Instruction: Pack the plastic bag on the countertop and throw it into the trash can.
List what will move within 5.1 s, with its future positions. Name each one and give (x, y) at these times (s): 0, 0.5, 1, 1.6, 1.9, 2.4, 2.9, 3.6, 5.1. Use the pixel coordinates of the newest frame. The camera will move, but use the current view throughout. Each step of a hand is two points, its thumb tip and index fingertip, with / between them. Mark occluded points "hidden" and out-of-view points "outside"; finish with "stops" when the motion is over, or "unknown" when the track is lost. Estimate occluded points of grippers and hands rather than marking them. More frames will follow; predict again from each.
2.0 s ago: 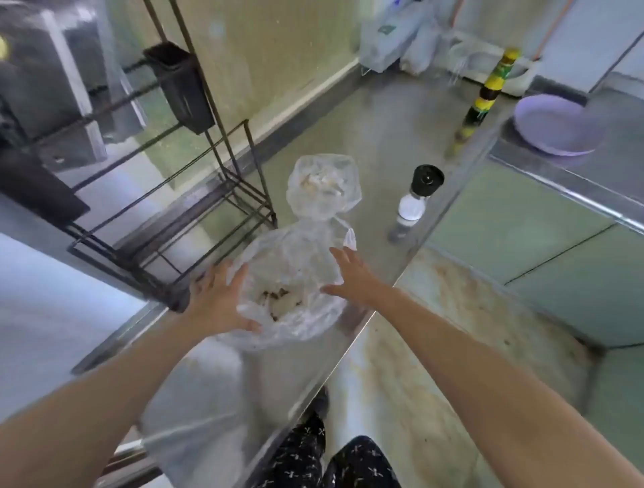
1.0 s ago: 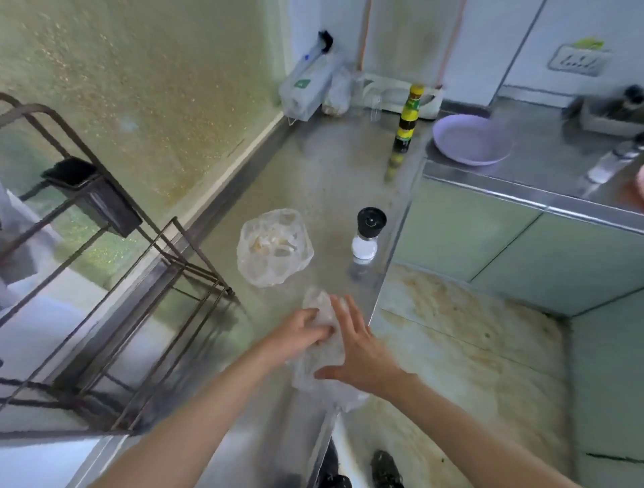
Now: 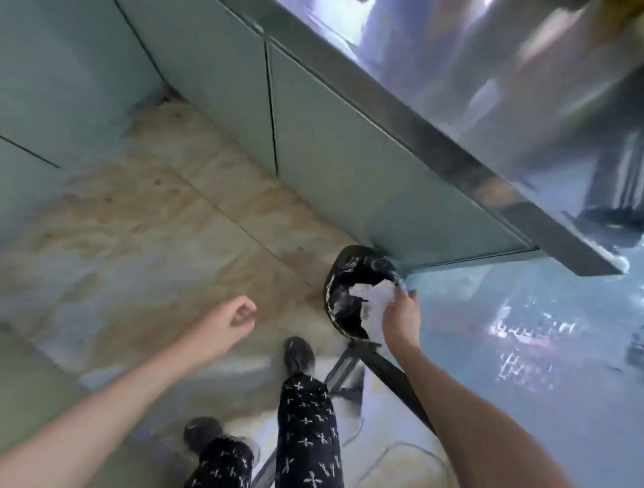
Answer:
large clear plastic bag with dark scraps: (374, 307) (351, 308) stops
small clear plastic bag with pale scraps: outside outside outside outside outside outside hidden hidden (391, 287)
left hand: (249, 326)/(255, 318) (279, 275)/(280, 268) (174, 226)/(167, 214) unknown
right hand: (402, 308)/(395, 293) (367, 302)/(370, 294) (220, 197)/(211, 180) unknown

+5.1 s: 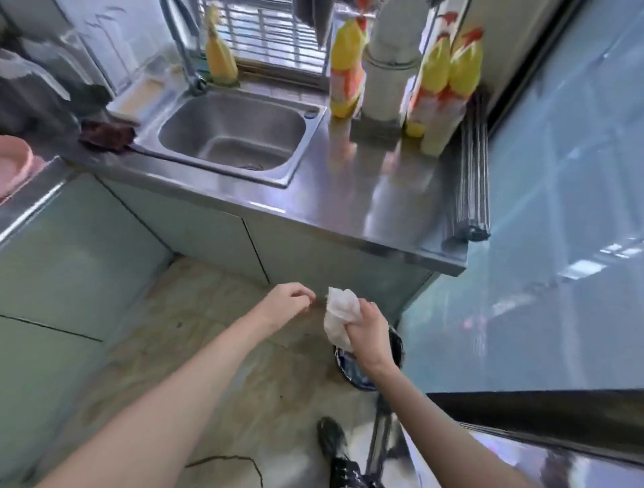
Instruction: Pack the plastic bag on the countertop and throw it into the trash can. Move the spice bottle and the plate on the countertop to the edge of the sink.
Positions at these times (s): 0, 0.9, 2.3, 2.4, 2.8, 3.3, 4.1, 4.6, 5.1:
small clear plastic bag with pale scraps: (341, 317) (379, 337) hidden hidden hidden hidden hidden hidden hidden
left hand: (305, 301)/(318, 298) (328, 275)/(333, 270) outside outside outside outside outside outside outside
right hand: (351, 318)/(349, 321) (374, 299)/(380, 285) outside outside outside outside outside outside outside

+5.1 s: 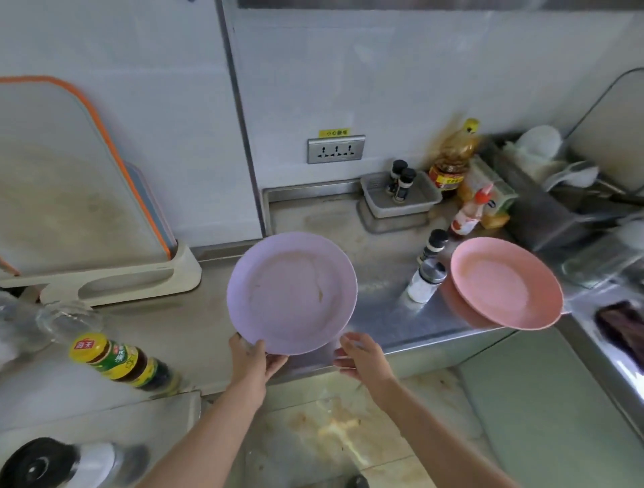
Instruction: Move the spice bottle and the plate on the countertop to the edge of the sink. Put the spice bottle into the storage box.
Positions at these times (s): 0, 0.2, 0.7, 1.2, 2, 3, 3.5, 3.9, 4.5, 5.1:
purple plate: (292, 293) (333, 246) (449, 233) (459, 242) outside outside outside outside outside hidden
pink plate: (506, 283) (506, 283) (514, 284) (558, 301) outside outside outside outside hidden hidden
left hand: (268, 337)/(253, 324) (306, 285)/(289, 273) (431, 261)/(408, 247) (439, 272)/(418, 250) outside outside outside outside outside (473, 305)/(437, 315)
right hand: (341, 337)/(340, 339) (436, 332)/(431, 336) (531, 323)/(534, 332) (577, 347)/(576, 345) outside outside outside outside outside (561, 318)/(545, 312)

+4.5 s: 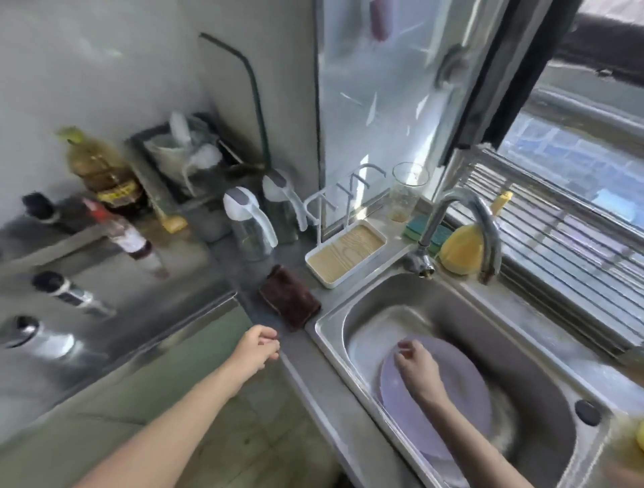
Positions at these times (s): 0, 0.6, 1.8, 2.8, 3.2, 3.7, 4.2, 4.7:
glass shaker with silver lid: (38, 338) (38, 338) outside (10, 227) (26, 229) (11, 224) stops
small spice jar with black cap: (64, 290) (64, 290) (28, 230) (46, 224) stops
squeeze bottle with red nozzle cap: (123, 231) (123, 231) (123, 231) (123, 231) (123, 231) (123, 231) (113, 229) (55, 183)
left hand: (277, 343)/(276, 336) (36, 361)/(17, 385) outside (3, 217)/outside (19, 221)/(2, 218) (4, 214)/outside (22, 231)/(21, 225) (7, 242)/(2, 235)
right hand: (400, 358)/(397, 351) (152, 327)/(148, 324) (9, 227)/(17, 211) (37, 223)/(42, 210) (40, 226)/(48, 207) (35, 197)/(32, 175) (94, 233)/(113, 216) (41, 187)/(57, 180)

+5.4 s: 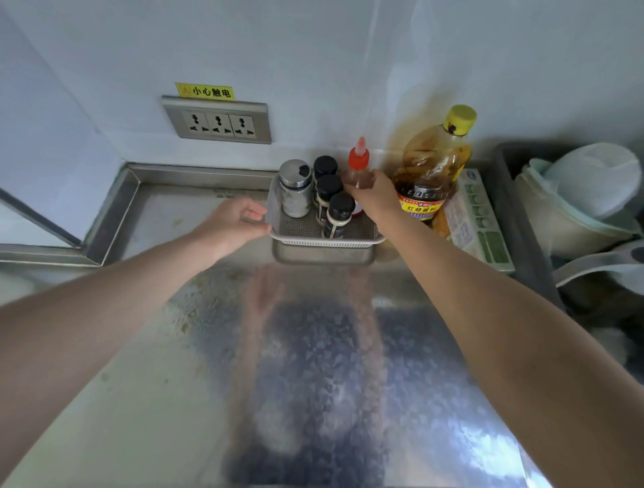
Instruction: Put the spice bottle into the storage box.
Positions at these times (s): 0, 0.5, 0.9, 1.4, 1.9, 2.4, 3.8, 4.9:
salt grinder with black top: hidden hidden outside outside outside outside (250, 207) (294, 202)
dark sauce bottle with yellow cap and label: hidden hidden outside outside outside outside (374, 287) (405, 245)
left hand: (271, 225)/(266, 210) (222, 248)/(216, 226) outside outside outside outside (268, 222)/(255, 192) (307, 223)/(284, 207)
right hand: (339, 184)/(357, 175) (344, 224)/(348, 201) (107, 345)/(124, 303) outside outside outside (361, 283)/(382, 274) (392, 236)/(410, 226)

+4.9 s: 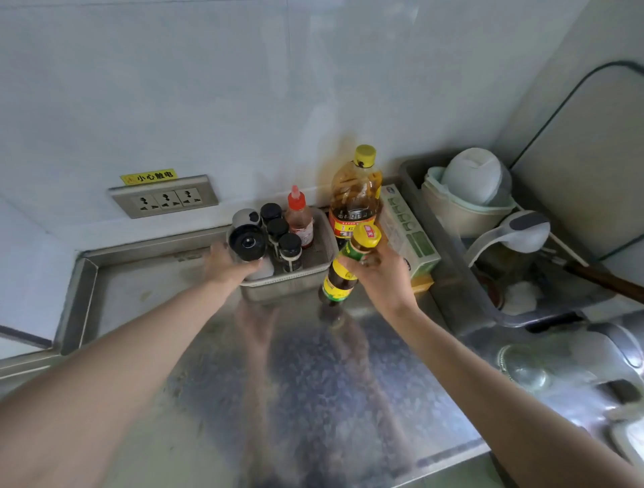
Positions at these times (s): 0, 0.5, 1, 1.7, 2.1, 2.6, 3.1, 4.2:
dark sauce bottle with yellow cap and label: (349, 264) (316, 227) (308, 232) stops
gray plastic storage basket: (285, 252) (285, 252) (285, 252) (285, 252) (285, 252) (280, 255) (279, 255) (276, 272)
left hand: (268, 265)/(245, 256) (241, 280)/(226, 270) (237, 273)/(232, 271) (234, 273)/(224, 264) (239, 278)/(220, 269) (236, 276)/(228, 264) (240, 278)/(228, 263) (345, 344)/(343, 331)
right hand: (338, 260)/(350, 247) (303, 222)/(315, 204) (314, 253)/(324, 237) (270, 250)/(287, 241) (302, 261)/(308, 268) (328, 270)/(330, 265) (295, 252)/(327, 227) (420, 382)/(431, 349)

